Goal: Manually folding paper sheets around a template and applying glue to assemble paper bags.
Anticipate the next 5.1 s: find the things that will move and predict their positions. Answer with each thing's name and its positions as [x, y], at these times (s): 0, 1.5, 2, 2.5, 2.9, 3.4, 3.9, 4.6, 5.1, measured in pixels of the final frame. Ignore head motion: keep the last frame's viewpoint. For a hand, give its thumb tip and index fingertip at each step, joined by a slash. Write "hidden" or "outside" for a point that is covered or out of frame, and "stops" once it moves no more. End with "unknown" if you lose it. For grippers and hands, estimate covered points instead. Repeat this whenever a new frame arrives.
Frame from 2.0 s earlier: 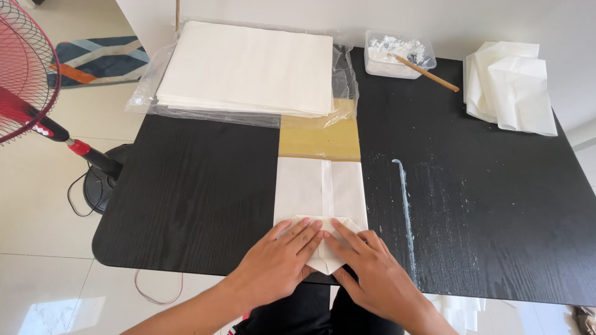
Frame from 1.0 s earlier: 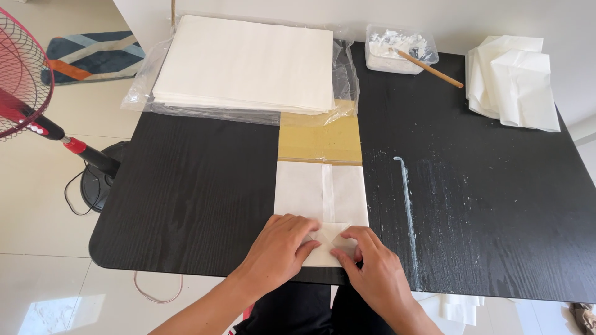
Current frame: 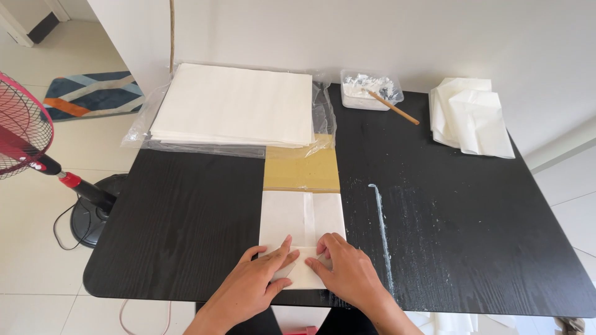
wooden glue brush: [390, 105] [409, 72] [408, 72] [449, 59] [429, 168] [416, 254] [404, 263] [400, 261] [355, 246]
partly folded white paper bag: [302, 237] hidden [302, 210] [302, 226] [301, 238] [303, 241] [303, 243] [304, 240] [304, 238]
right hand: [309, 260]/[322, 258] [418, 71]/[413, 69] [418, 71]/[412, 70] [474, 49]/[460, 54] [460, 143]/[449, 154] [416, 244]/[411, 252] [402, 253]/[398, 259] [373, 271]/[370, 272] [332, 259]/[331, 263]

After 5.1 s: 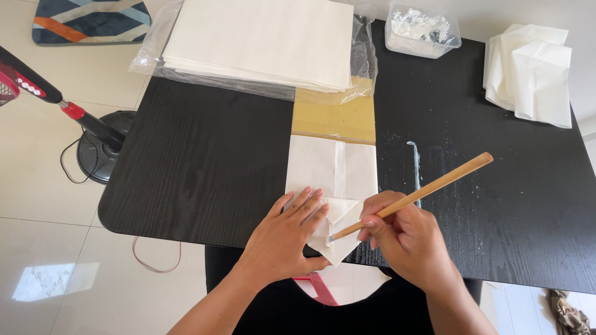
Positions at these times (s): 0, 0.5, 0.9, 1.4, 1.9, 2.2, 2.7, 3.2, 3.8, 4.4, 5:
wooden glue brush: [400, 204] [454, 209] [398, 201] [401, 204] [418, 221] [416, 218] [430, 217] [447, 228] [455, 234] [445, 233] [422, 227]
right hand: [370, 215]/[369, 218] [423, 214]/[416, 215] [371, 211]/[368, 215] [381, 211]/[374, 214] [406, 219]/[397, 221] [398, 217]/[394, 220] [411, 216]/[406, 222] [433, 226]/[425, 230] [437, 231]/[431, 235] [428, 230]/[422, 234] [410, 225]/[402, 227]

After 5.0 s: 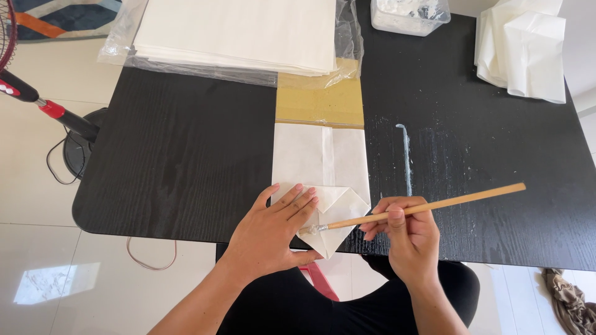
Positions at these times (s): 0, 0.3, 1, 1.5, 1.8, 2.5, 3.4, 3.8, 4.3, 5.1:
wooden glue brush: [410, 211] [426, 213] [435, 216] [440, 211] [405, 193] [378, 192] [405, 205] [441, 254] [448, 255] [450, 264]
left hand: [322, 256]/[316, 198] [323, 255]/[316, 199] [324, 254]/[317, 198] [324, 254]/[316, 198] [319, 251]/[312, 191] [323, 251]/[307, 189] [322, 253]/[313, 193] [326, 257]/[320, 199] stops
right hand: [397, 210]/[389, 212] [416, 210]/[407, 213] [430, 213]/[420, 217] [422, 209]/[413, 213] [380, 198]/[376, 203] [349, 206]/[349, 210] [375, 212]/[370, 216] [412, 252]/[394, 249] [438, 255]/[418, 254] [445, 266]/[427, 263]

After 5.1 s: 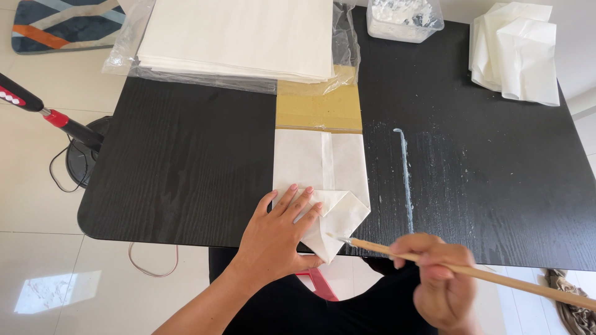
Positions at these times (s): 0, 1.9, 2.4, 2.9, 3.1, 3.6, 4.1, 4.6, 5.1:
wooden glue brush: [447, 266] outside outside [487, 9] [497, 82] [468, 274] [461, 280] [450, 295] [440, 292]
right hand: [443, 268]/[425, 266] outside outside [470, 3]/[480, 7] [477, 84]/[471, 74] [404, 266]/[399, 235] [405, 273]/[400, 242] [392, 282]/[387, 253] [404, 283]/[401, 256]

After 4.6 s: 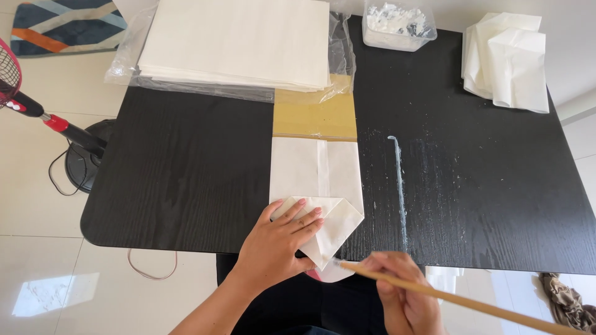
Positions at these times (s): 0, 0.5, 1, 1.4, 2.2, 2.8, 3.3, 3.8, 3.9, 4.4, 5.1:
wooden glue brush: [438, 294] [429, 291] [422, 294] [433, 282] [444, 242] [403, 212] [419, 218] [429, 236] [440, 232] [427, 249] [438, 261]
left hand: [320, 258]/[322, 220] [318, 257]/[322, 220] [318, 257]/[322, 220] [317, 259]/[321, 211] [317, 258]/[314, 201] [315, 255]/[307, 208] [316, 254]/[306, 209] [323, 251]/[310, 206] stops
right hand: [385, 282]/[380, 255] [396, 283]/[393, 257] [383, 284]/[378, 257] [381, 274]/[373, 250] [392, 248]/[384, 225] [370, 230]/[355, 208] [393, 234]/[372, 231] [397, 257]/[379, 243] [405, 249]/[391, 237] [391, 264]/[376, 256] [395, 271]/[383, 266]

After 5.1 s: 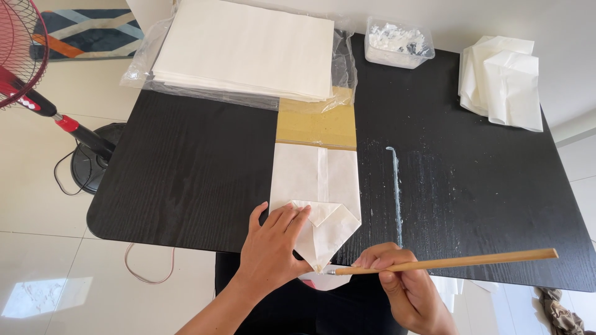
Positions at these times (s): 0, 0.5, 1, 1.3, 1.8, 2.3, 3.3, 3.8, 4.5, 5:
wooden glue brush: [428, 264] [428, 260] [432, 233] [448, 230] [397, 211] [353, 203] [353, 205] [373, 211] [358, 220] [353, 227]
left hand: [321, 259]/[307, 209] [321, 261]/[306, 209] [316, 262]/[307, 209] [316, 259]/[316, 219] [314, 262]/[309, 208] [323, 265]/[303, 200] [316, 271]/[298, 200] [313, 273]/[302, 202] [315, 272]/[304, 203] [315, 268]/[302, 202]
right hand: [387, 273]/[376, 268] [381, 259]/[373, 252] [395, 241]/[392, 235] [415, 236]/[409, 226] [360, 230]/[359, 211] [322, 223]/[323, 217] [332, 224]/[329, 218] [343, 232]/[340, 229] [338, 241]/[335, 237] [332, 245]/[328, 243]

